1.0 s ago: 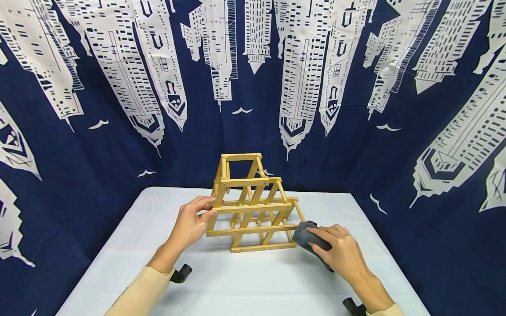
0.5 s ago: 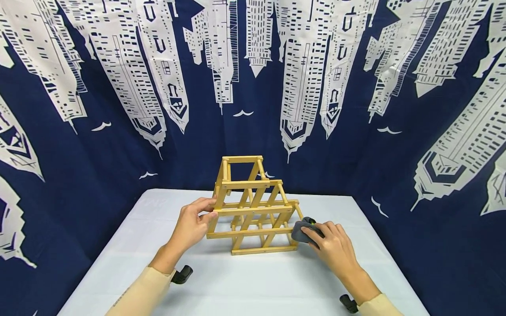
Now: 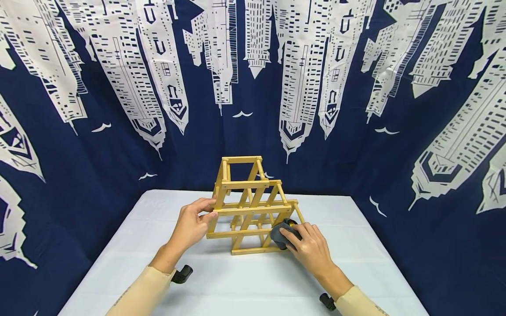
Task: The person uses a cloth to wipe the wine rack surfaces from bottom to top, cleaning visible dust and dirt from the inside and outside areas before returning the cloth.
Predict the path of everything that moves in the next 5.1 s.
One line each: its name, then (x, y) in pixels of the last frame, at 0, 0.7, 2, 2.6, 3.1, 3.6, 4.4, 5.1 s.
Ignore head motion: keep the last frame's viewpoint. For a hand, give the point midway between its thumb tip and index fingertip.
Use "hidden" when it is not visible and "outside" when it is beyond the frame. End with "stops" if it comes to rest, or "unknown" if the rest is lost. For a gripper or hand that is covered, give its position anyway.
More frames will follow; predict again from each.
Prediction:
gray and yellow cloth: (283, 234) (282, 236) (242, 239) (216, 238) (239, 236) (228, 242) (212, 241) (218, 243)
right hand: (288, 235) (287, 237) (247, 242) (223, 238) (247, 238) (242, 230) (223, 226) (227, 229)

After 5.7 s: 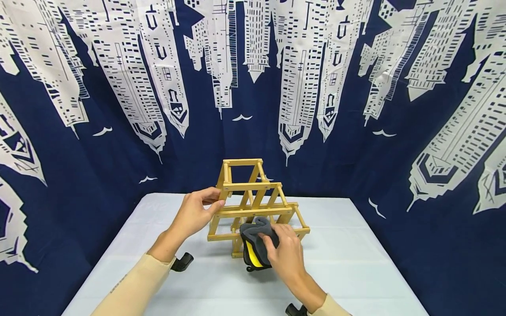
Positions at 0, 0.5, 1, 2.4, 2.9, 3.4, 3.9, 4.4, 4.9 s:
gray and yellow cloth: (257, 243) (256, 246) (246, 243) (259, 241) (284, 234) (271, 238) (277, 235) (290, 230) (282, 224)
left hand: (231, 200) (231, 201) (231, 201) (229, 202) (230, 201) (231, 202) (231, 200) (230, 198) (235, 186)
right hand: (269, 230) (269, 227) (256, 224) (271, 226) (300, 219) (282, 227) (287, 219) (304, 217) (296, 212)

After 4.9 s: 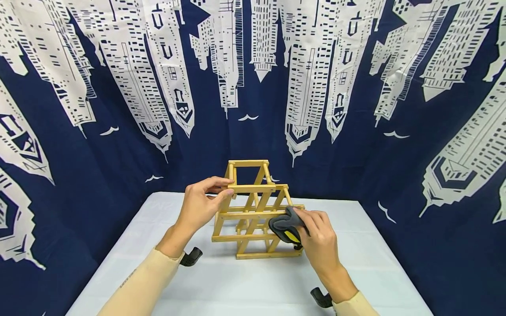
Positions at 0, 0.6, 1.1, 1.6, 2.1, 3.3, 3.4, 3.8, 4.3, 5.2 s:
gray and yellow cloth: (287, 227) (267, 225) (239, 230) (230, 229) (284, 230) (272, 210) (272, 211) (264, 225) (266, 219) (229, 219)
right hand: (302, 215) (270, 216) (244, 223) (238, 220) (295, 219) (287, 192) (285, 192) (275, 207) (282, 202) (244, 203)

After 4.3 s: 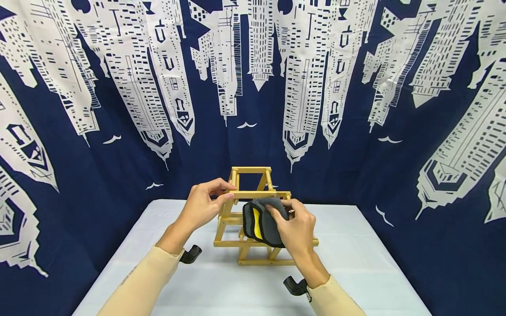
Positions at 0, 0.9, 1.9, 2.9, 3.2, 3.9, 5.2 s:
gray and yellow cloth: (265, 222) (229, 223) (242, 222) (256, 210) (269, 210) (245, 204) (309, 228)
right hand: (280, 205) (243, 207) (255, 208) (261, 195) (274, 193) (243, 194) (323, 210)

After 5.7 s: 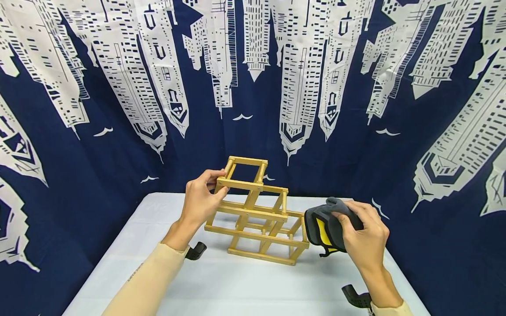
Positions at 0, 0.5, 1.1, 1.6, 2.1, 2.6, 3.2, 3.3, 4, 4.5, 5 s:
gray and yellow cloth: (327, 227) (329, 234) (328, 239) (328, 242) (329, 244) (330, 244) (330, 247) (329, 247) (329, 249) (321, 250) (307, 251)
left hand: (232, 181) (239, 192) (288, 221) (287, 220) (277, 221) (268, 222) (253, 206) (251, 205) (252, 208) (251, 205) (252, 202)
right hand: (343, 207) (345, 215) (344, 220) (344, 223) (345, 224) (346, 225) (346, 227) (345, 228) (343, 229) (335, 231) (318, 232)

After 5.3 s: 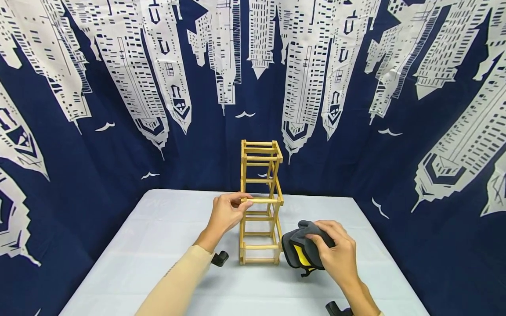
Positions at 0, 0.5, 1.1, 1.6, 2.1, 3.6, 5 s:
gray and yellow cloth: (303, 247) (285, 254) (258, 254) (268, 253) (279, 253) (257, 267) (268, 268)
right hand: (314, 229) (292, 237) (252, 242) (266, 245) (280, 246) (261, 269) (274, 264)

